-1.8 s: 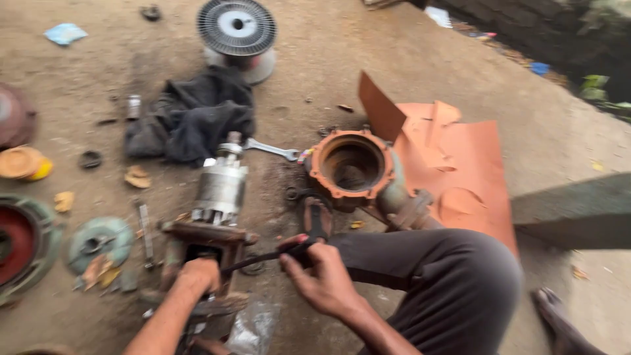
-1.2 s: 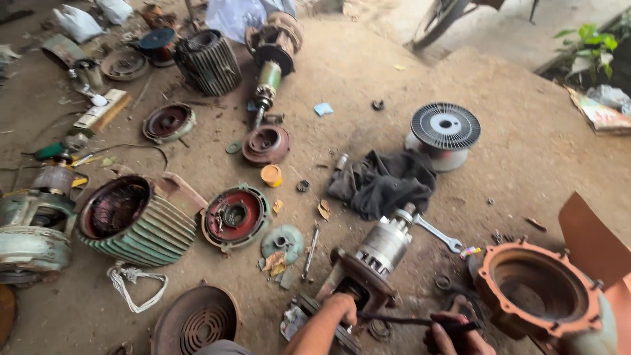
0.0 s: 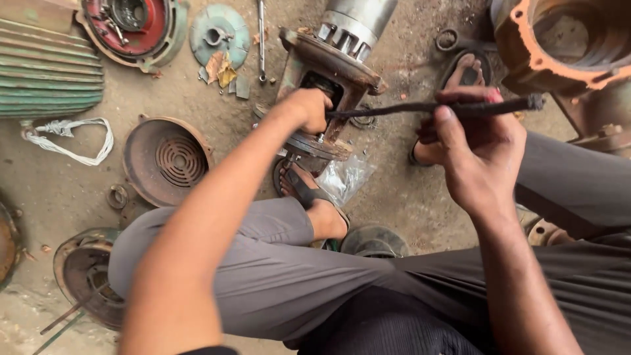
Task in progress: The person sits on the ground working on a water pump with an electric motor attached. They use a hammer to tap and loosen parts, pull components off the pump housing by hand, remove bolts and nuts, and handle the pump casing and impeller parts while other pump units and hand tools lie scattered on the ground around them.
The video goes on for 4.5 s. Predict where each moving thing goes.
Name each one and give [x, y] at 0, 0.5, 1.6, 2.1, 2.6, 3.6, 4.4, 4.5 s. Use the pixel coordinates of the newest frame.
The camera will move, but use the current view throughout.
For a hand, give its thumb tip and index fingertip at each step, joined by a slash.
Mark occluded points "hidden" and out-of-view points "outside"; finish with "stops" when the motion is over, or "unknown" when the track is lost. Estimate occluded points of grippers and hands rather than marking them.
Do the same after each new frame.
black packing rope: [434, 107] [373, 98] [391, 117] [339, 59] [341, 75] [344, 95] [361, 112] [362, 112]
left hand: [316, 122]/[332, 106] [308, 108]/[330, 102] [333, 105]/[335, 89] [313, 80]/[314, 63] [326, 85]/[333, 71] [289, 66]/[288, 61] [312, 54]/[325, 67] [311, 51]/[325, 61]
right hand: [439, 110]/[443, 94] [384, 89]/[382, 70] [433, 141]/[431, 127] [357, 105]/[357, 91] [350, 102]/[349, 78] [349, 113]/[354, 104] [358, 121]/[358, 106] [356, 123]/[357, 108]

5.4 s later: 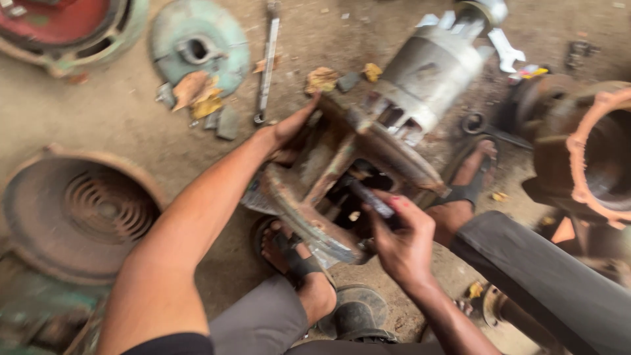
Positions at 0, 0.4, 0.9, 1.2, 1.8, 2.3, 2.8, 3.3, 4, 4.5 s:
black packing rope: [372, 200] [368, 195] [393, 182] [395, 182] [384, 175] [385, 174] [383, 174] [383, 175] [380, 206] [365, 207]
left hand: [315, 91]/[341, 117] [313, 92]/[332, 115] [317, 106]/[340, 135] [313, 96]/[340, 119] [317, 95]/[348, 121] [316, 96]/[349, 121] [317, 96]/[351, 124] [319, 99]/[352, 131] [307, 99]/[310, 104] [300, 100]/[298, 103]
right hand: [371, 207]/[373, 192] [365, 205]/[368, 191] [384, 207]/[376, 196] [382, 205]/[372, 194] [378, 176]/[361, 168] [378, 178]/[359, 173] [356, 168]/[345, 165] [347, 185]/[338, 183] [379, 220]/[387, 206] [370, 232]/[377, 208]

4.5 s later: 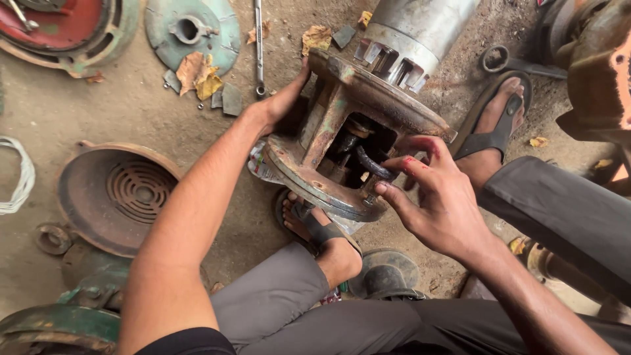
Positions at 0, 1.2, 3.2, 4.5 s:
black packing rope: [373, 165] [363, 168] hidden [357, 115]
left hand: [300, 65]/[304, 71] [301, 60]/[307, 65] [290, 34]/[268, 39] [334, 113]/[345, 102]
right hand: [380, 191]/[386, 164] [375, 188]/[375, 152] unknown

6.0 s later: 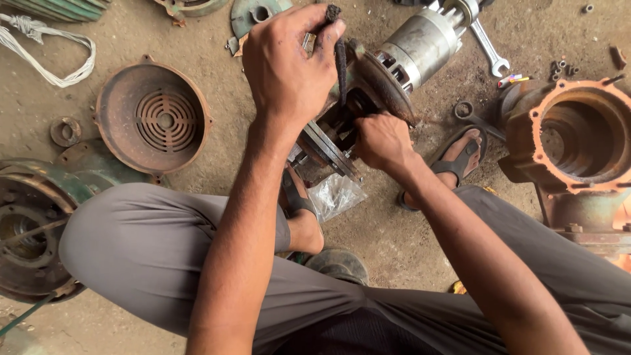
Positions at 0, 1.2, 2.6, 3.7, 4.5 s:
black packing rope: [341, 64] [289, 115] [365, 90] [397, 100] [403, 135]
left hand: [339, 16]/[330, 3] [262, 92]/[259, 80] [361, 85]/[348, 36] [329, 118]/[336, 114] [341, 120]/[346, 118]
right hand: [368, 133]/[363, 137] [356, 137]/[360, 144] [358, 117]/[356, 107] [433, 95]/[432, 85] [438, 143]/[435, 127]

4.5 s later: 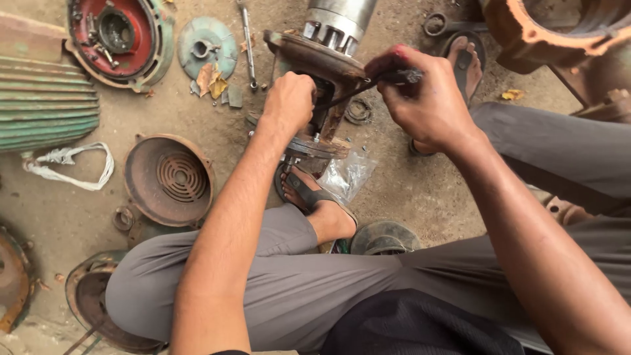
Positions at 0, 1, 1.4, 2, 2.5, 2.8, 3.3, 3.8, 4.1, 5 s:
black packing rope: [360, 90] [363, 125] [363, 123] [358, 98] [371, 118] [366, 130] [323, 72] [310, 85] [311, 69] [297, 90]
left hand: [305, 104]/[309, 99] [326, 93]/[287, 78] [318, 97]/[292, 87] [313, 115]/[309, 111] [313, 102]/[313, 102] [318, 101]/[316, 95] [319, 86]/[311, 74] [287, 82]/[293, 71] [289, 81]/[297, 54] [290, 70]/[299, 73]
right hand: [381, 85]/[368, 71] [386, 122]/[370, 100] [386, 118]/[373, 97] [373, 89]/[376, 73] [397, 137]/[392, 119] [387, 160]/[379, 149] [340, 85]/[335, 64] [327, 99]/[321, 91] [324, 94]/[322, 82] [308, 99]/[309, 88]

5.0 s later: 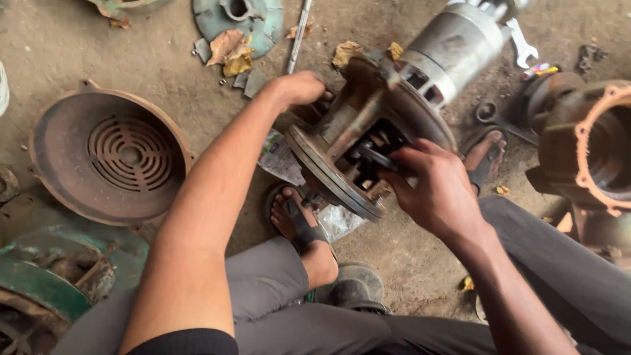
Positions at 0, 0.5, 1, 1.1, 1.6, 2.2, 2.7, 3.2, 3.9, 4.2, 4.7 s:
left hand: [326, 92]/[329, 97] [342, 81]/[344, 110] [342, 83]/[347, 118] [342, 83]/[348, 114] [340, 84]/[342, 105] [338, 85]/[342, 96] [334, 83]/[331, 96] [327, 75]/[317, 87] [335, 101]/[332, 115] [339, 105]/[341, 111] [333, 104]/[337, 118]
right hand: [389, 176]/[393, 164] [378, 178]/[385, 161] [391, 175]/[393, 159] [391, 173]/[391, 158] [385, 174]/[391, 164] [384, 175]/[385, 161] [381, 179]/[389, 163] [379, 175]/[380, 169] [367, 175]/[357, 153] [373, 177]/[360, 154] [352, 165]/[364, 177]

